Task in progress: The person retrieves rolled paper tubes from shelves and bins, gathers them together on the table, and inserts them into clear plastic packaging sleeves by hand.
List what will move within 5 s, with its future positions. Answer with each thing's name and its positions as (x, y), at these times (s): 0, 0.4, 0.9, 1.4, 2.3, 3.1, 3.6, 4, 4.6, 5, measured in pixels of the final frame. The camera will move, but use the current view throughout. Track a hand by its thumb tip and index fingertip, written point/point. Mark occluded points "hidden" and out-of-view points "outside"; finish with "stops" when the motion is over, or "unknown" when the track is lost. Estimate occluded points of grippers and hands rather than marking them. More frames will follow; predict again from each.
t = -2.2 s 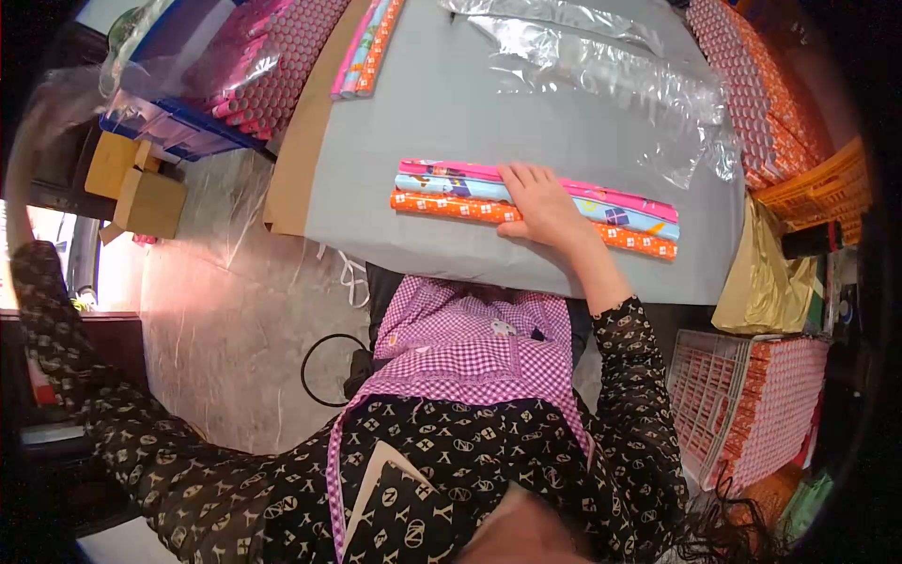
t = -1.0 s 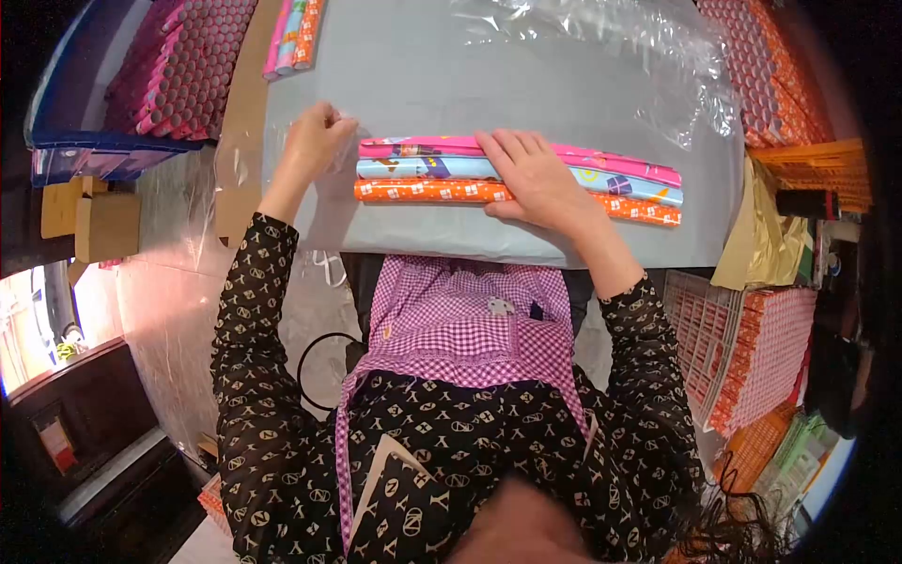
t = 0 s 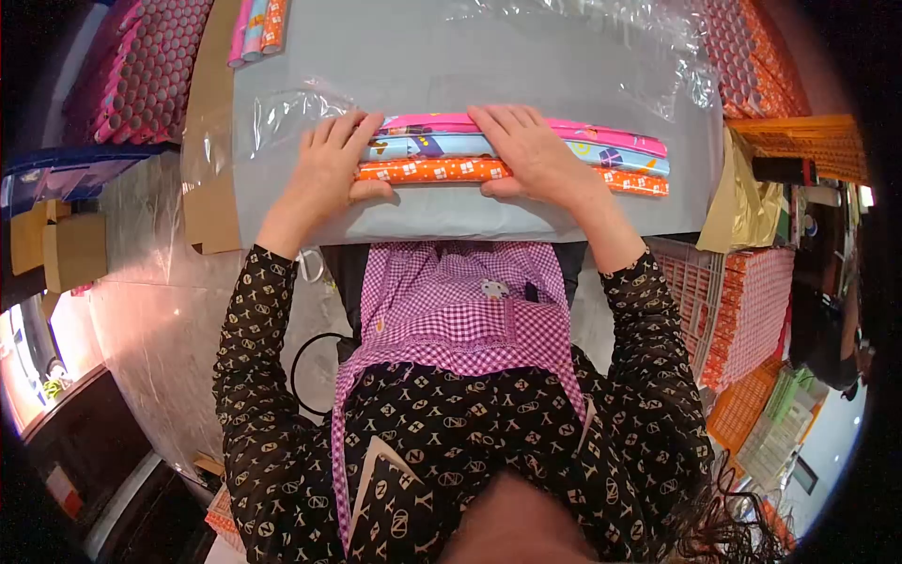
clear plastic sleeve: (204, 148) (205, 148) (196, 159) (190, 163) (203, 147) (205, 149) (202, 158) (207, 165) (213, 172) (217, 170)
left hand: (392, 195)/(378, 114) (390, 191)/(378, 114) (345, 136)/(322, 102) (332, 127)/(315, 118) (357, 113)/(346, 113) (341, 110)/(338, 112) (321, 120)/(317, 120) (331, 136)/(337, 132) (332, 152)/(335, 129) (331, 142)/(336, 123)
right hand: (490, 188)/(475, 109) (438, 201)/(409, 111) (415, 177)/(397, 114) (413, 173)/(397, 115) (415, 174)/(385, 111) (419, 172)/(384, 120) (415, 164)/(382, 106) (417, 165)/(387, 112) (416, 154)/(393, 107) (417, 154)/(395, 108)

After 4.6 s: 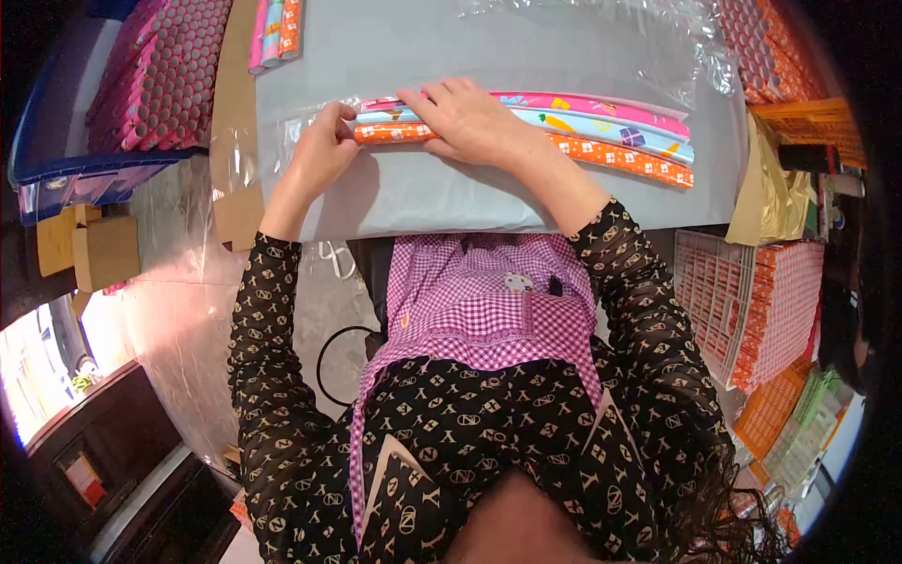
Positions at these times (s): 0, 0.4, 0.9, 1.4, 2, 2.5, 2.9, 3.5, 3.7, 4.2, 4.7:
clear plastic sleeve: (233, 162) (235, 158) (237, 152) (233, 159) (228, 160) (230, 166) (234, 161) (255, 139) (256, 136) (254, 139) (259, 145)
left hand: (349, 140)/(351, 119) (346, 129)/(351, 111) (341, 129)/(349, 118) (349, 147)/(343, 143) (342, 136)/(341, 116) (346, 144)/(351, 127) (350, 128)/(350, 120) (388, 115)/(385, 105) (378, 125)/(376, 113) (367, 144)/(374, 97) (394, 153)/(397, 97)
right hand: (431, 140)/(406, 93) (433, 140)/(408, 94) (433, 140)/(409, 93) (432, 134)/(404, 88) (434, 154)/(402, 111) (429, 147)/(405, 112) (426, 140)/(400, 107) (424, 131)/(405, 97) stops

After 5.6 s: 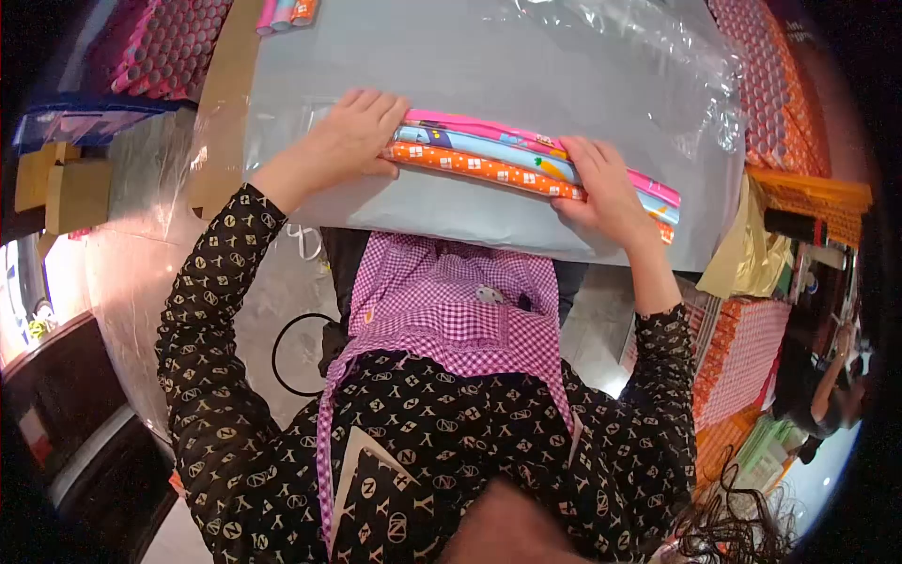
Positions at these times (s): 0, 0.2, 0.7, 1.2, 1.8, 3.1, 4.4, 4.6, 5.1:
bundle of pink, blue and orange paper rolls: (521, 159) (513, 162) (508, 166) (524, 165) (518, 163) (545, 182) (536, 175) (535, 172) (604, 213)
clear plastic sleeve: (245, 141) (247, 139) (240, 143) (259, 134) (262, 134) (414, 161) (474, 163) (479, 155) (572, 201)
left hand: (389, 165)/(405, 104) (387, 174)/(409, 102) (391, 186)/(412, 96) (356, 162)/(379, 94) (402, 169)/(417, 105) (544, 214)/(566, 145) (634, 251)/(652, 204) (634, 262)/(661, 210) (599, 257)/(641, 183)
right hand: (563, 202)/(565, 138) (557, 208)/(560, 142) (563, 214)/(564, 149) (573, 209)/(573, 146) (572, 212)/(572, 148) (633, 247)/(654, 181) (644, 251)/(667, 211) (647, 259)/(672, 214) (673, 288)/(707, 229)

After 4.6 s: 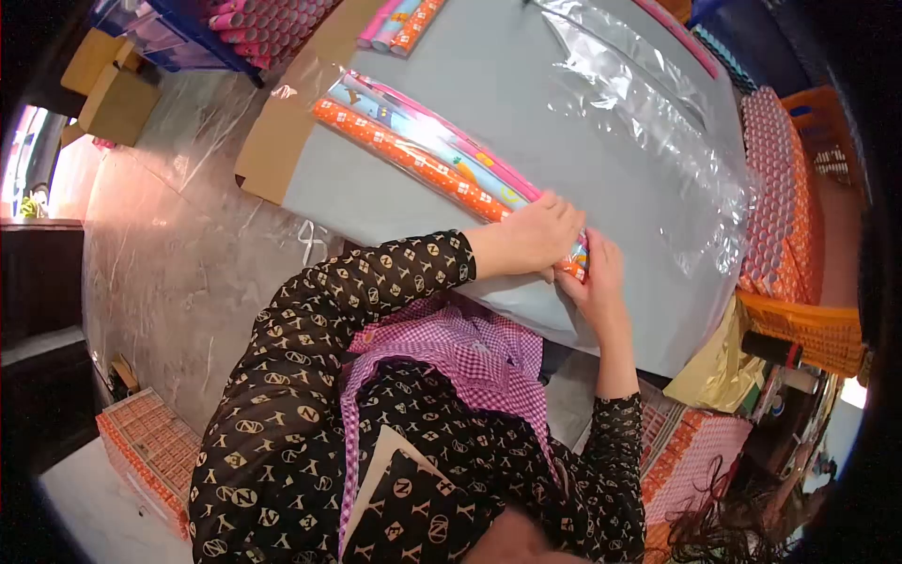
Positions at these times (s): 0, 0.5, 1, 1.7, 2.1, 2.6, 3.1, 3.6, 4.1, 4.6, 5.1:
bundle of pink, blue and orange paper rolls: (457, 161) (501, 195) (470, 163) (462, 150) (455, 151) (470, 165) (487, 173) (492, 174) (475, 165) (479, 168) (486, 171)
clear plastic sleeve: (411, 133) (469, 173) (438, 140) (450, 143) (455, 151) (478, 169) (506, 183) (527, 195) (496, 180) (501, 184) (515, 193)
left hand: (542, 272)/(575, 221) (500, 249)/(549, 182) (517, 245)/(548, 184) (556, 257)/(577, 208) (565, 252)/(580, 212) (566, 259)/(584, 218) (555, 258)/(592, 198) (553, 264)/(596, 194) (558, 264)/(593, 194) (518, 244)/(552, 161) (512, 245)/(543, 160)
right hand: (558, 273)/(589, 229) (585, 312)/(629, 253) (573, 289)/(607, 238) (580, 262)/(604, 219) (583, 246)/(597, 209) (600, 238)/(601, 225) (614, 242)/(605, 245) (643, 279)/(638, 279) (614, 249)/(621, 221) (616, 238)/(615, 232) (641, 253)/(638, 249)

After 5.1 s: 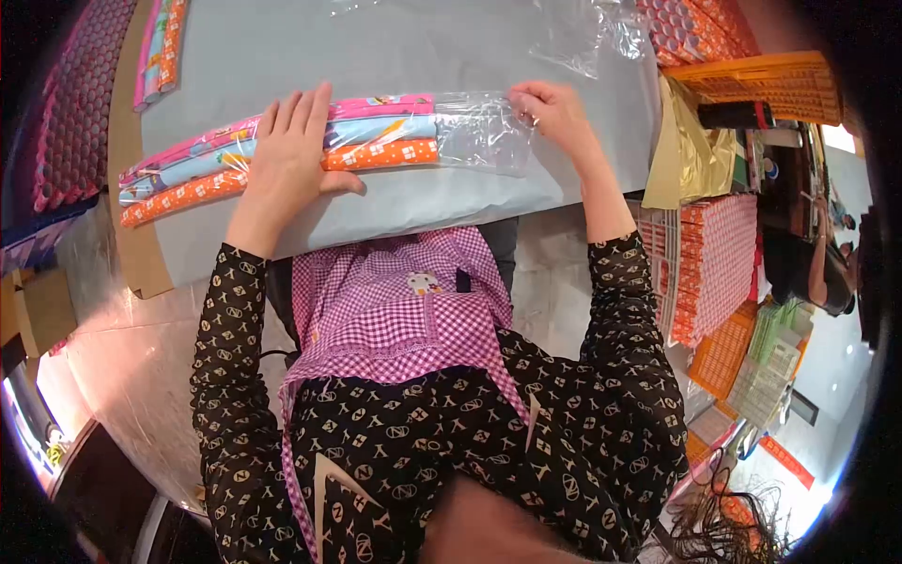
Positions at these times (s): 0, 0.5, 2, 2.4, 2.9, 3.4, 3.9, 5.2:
clear plastic sleeve: (324, 137) (314, 141) (326, 139) (330, 137) (330, 138) (325, 140) (293, 145) (292, 147)
right hand: (516, 96)/(512, 93) (535, 119)/(520, 111) (560, 100)/(554, 94) (520, 118)/(525, 117) (524, 109)/(521, 108) (490, 127)/(473, 116) (462, 124)/(456, 122) (430, 112)/(438, 105)

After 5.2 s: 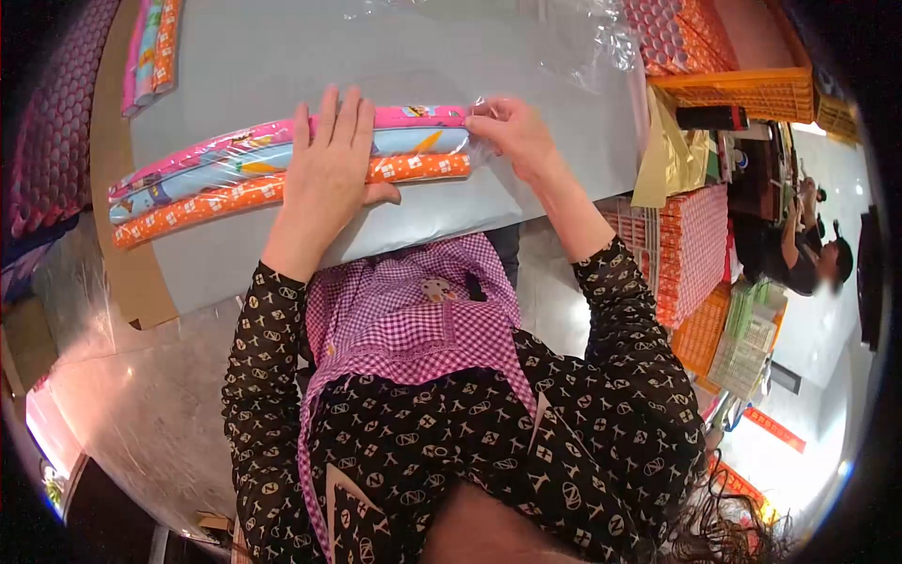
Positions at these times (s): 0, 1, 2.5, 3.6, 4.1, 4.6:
bundle of pink, blue and orange paper rolls: (287, 161) (256, 161) (265, 164) (269, 160) (263, 164) (262, 166)
clear plastic sleeve: (318, 154) (283, 153) (285, 159) stops

